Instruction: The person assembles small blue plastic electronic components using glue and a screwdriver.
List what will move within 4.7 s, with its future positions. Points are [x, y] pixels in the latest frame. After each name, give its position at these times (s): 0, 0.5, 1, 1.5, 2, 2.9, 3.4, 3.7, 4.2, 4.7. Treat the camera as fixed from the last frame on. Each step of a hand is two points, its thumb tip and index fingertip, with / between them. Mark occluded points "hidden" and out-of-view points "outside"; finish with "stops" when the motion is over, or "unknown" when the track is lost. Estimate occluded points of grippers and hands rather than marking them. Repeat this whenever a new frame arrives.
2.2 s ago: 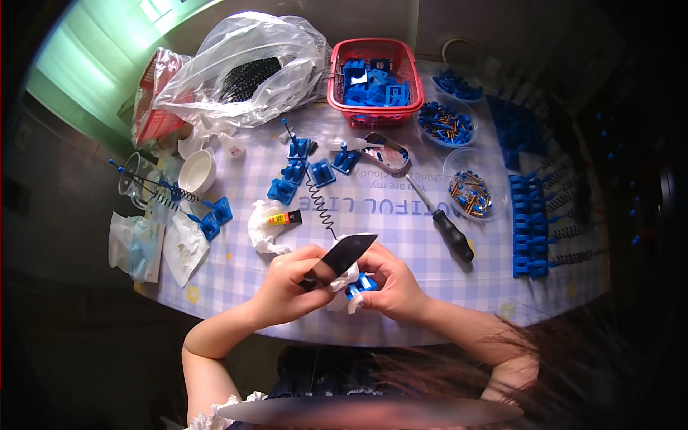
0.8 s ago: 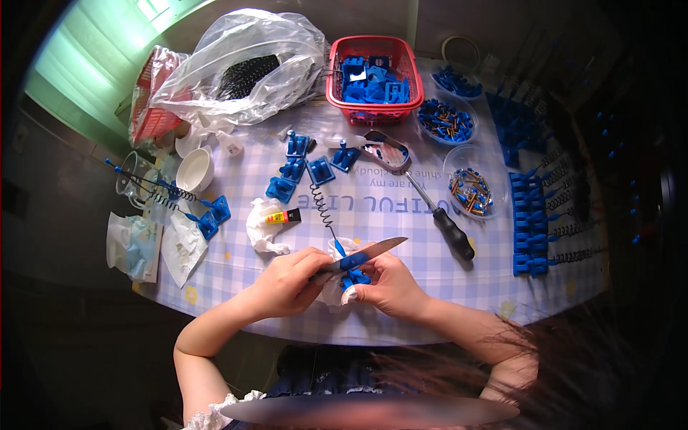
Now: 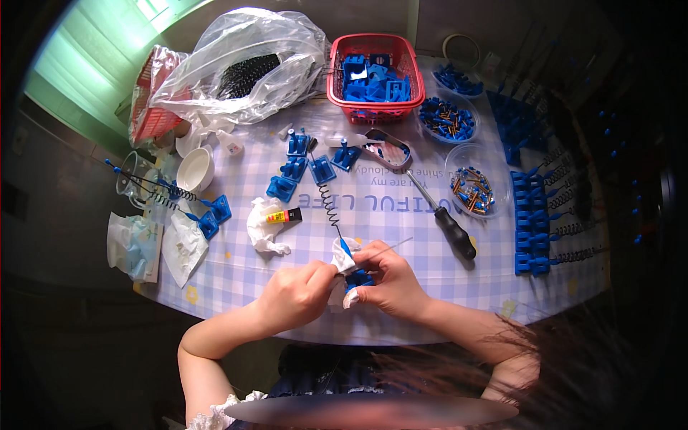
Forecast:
crumpled white tissue: [342, 263] [342, 267] [341, 267] [341, 264] [337, 278] stops

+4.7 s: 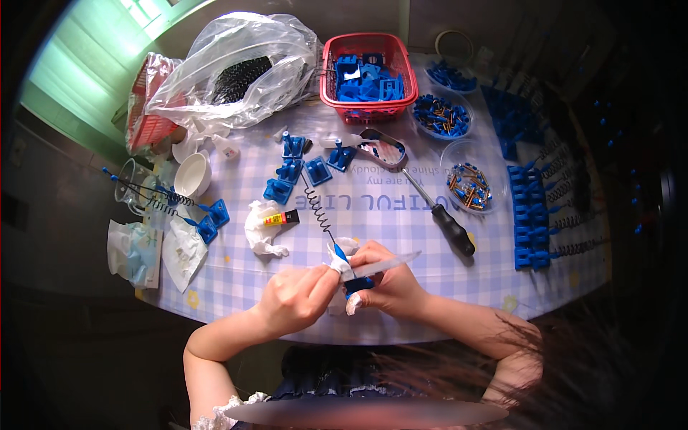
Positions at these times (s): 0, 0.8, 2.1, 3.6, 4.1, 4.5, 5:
kitchen knife with black handle: [355, 273] [348, 267] [317, 249] [334, 262] [341, 262] stops
blue base with black coil antenna: [340, 253] [338, 253] [343, 257] [341, 275] [338, 271] [341, 273] [342, 277]
left hand: [328, 282]/[331, 273] [324, 277]/[326, 266] [302, 273]/[307, 269] [326, 280]/[332, 277] [321, 288]/[328, 274] [322, 292]/[324, 275] [324, 292]/[327, 279]
right hand: [347, 307]/[346, 269] [347, 302]/[344, 266] [373, 302]/[348, 267] [357, 307]/[346, 280] [354, 310]/[345, 282] stops

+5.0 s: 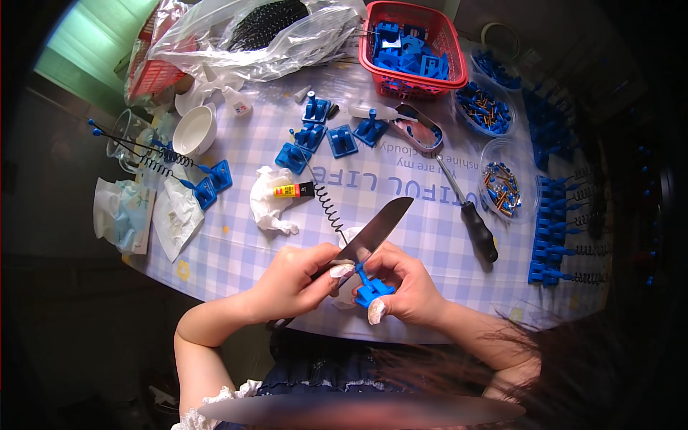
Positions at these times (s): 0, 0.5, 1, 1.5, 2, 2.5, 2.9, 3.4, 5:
kitchen knife with black handle: [356, 250] [365, 274] [365, 275] [368, 282] [367, 282] [367, 281] [367, 282] [367, 282] [363, 277]
left hand: [336, 281]/[340, 266] [326, 287]/[340, 272] [332, 294]/[342, 279] [333, 299]/[343, 285] [332, 298]/[342, 283] [331, 296]/[342, 284] [329, 298]/[340, 286] [329, 299]/[340, 287] [329, 293]/[337, 281]

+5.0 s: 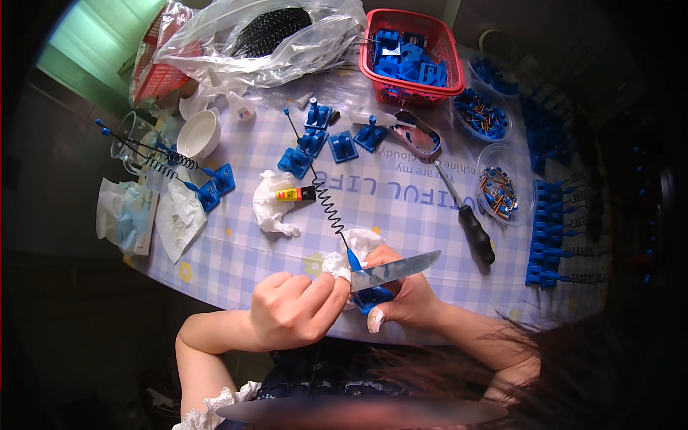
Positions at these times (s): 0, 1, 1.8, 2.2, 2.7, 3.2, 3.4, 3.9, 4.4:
kitchen knife with black handle: [363, 278] [240, 254] stops
blue base with black coil antenna: [354, 260] [387, 222] [378, 233] [381, 230] [380, 242] [379, 239] [376, 241] [377, 239] [445, 206]
crumpled white tissue: [341, 263] [352, 271] [375, 251] [373, 238] [363, 223] [368, 229] [367, 228] [364, 240] [376, 258]
left hand: [330, 295]/[338, 283] [323, 280]/[328, 265] [368, 263]/[371, 247] [367, 253]/[372, 245] [359, 237]/[364, 230] [369, 248]/[367, 229] [367, 251]/[368, 232] [362, 238]/[371, 236] [369, 269]/[370, 246]
right hand: [366, 322]/[361, 277] [395, 286]/[382, 226] [368, 288]/[388, 245] [370, 291]/[384, 246] [373, 301]/[379, 253] [381, 298]/[378, 254] [371, 302]/[375, 259] [403, 306]/[376, 252] [436, 296]/[428, 218]

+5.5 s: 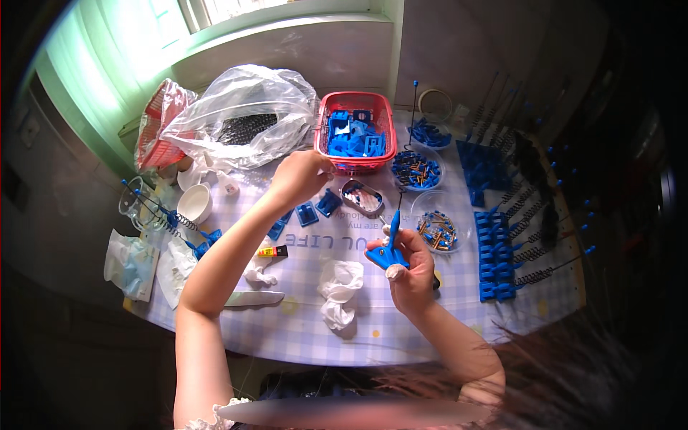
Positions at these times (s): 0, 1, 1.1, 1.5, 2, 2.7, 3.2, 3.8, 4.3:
blue base with black coil antenna: [394, 224] [384, 231] [385, 232] [372, 239] [354, 257] [336, 276] [335, 278] [334, 276] [327, 269]
crumpled white tissue: [340, 292] [340, 292] [340, 292] [343, 286] [336, 285] [319, 296] stops
left hand: [327, 178]/[331, 170] [299, 220]/[311, 193] [302, 239]/[320, 213] [335, 307]/[347, 292] [332, 306]/[333, 300] [327, 280]/[329, 276] [328, 274]/[329, 278] [329, 277]/[328, 275] [320, 270]/[326, 264]
right hand: [396, 273]/[388, 234] [389, 282]/[380, 241] [388, 283]/[380, 242] [382, 286]/[369, 247] [364, 302]/[354, 266] [353, 323]/[337, 285] [352, 325]/[335, 288] [353, 321]/[335, 284] [346, 318]/[339, 276]

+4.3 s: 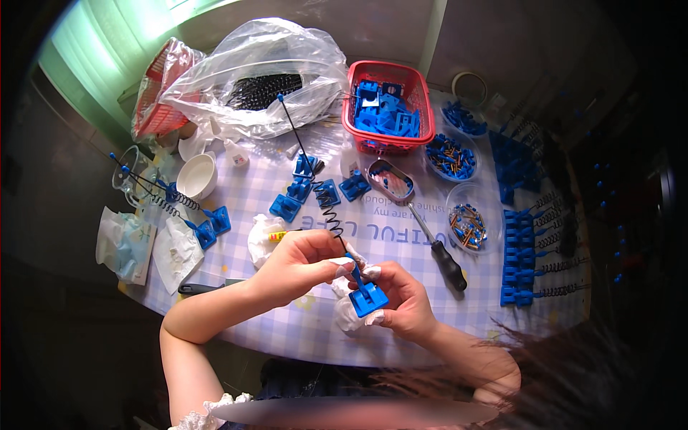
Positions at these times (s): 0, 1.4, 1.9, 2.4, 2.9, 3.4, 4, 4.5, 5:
blue base with black coil antenna: [353, 266] [340, 267] [333, 258] [322, 247] [338, 265] [344, 276] stops
crumpled white tissue: [345, 306] [345, 306] [345, 306] [357, 305] [365, 275] [359, 284] [356, 291] stops
left hand: [347, 267]/[352, 260] [345, 270]/[346, 262] [340, 266]/[339, 257] [326, 243]/[331, 241] [345, 261]/[350, 265] [348, 267]/[353, 273] [347, 271]/[356, 280] stops
right hand: [372, 322]/[364, 273] [380, 304]/[355, 271] [384, 286]/[362, 268] [380, 288]/[379, 267] [377, 300]/[373, 286] [366, 307]/[363, 297] [369, 315]/[362, 309] stops

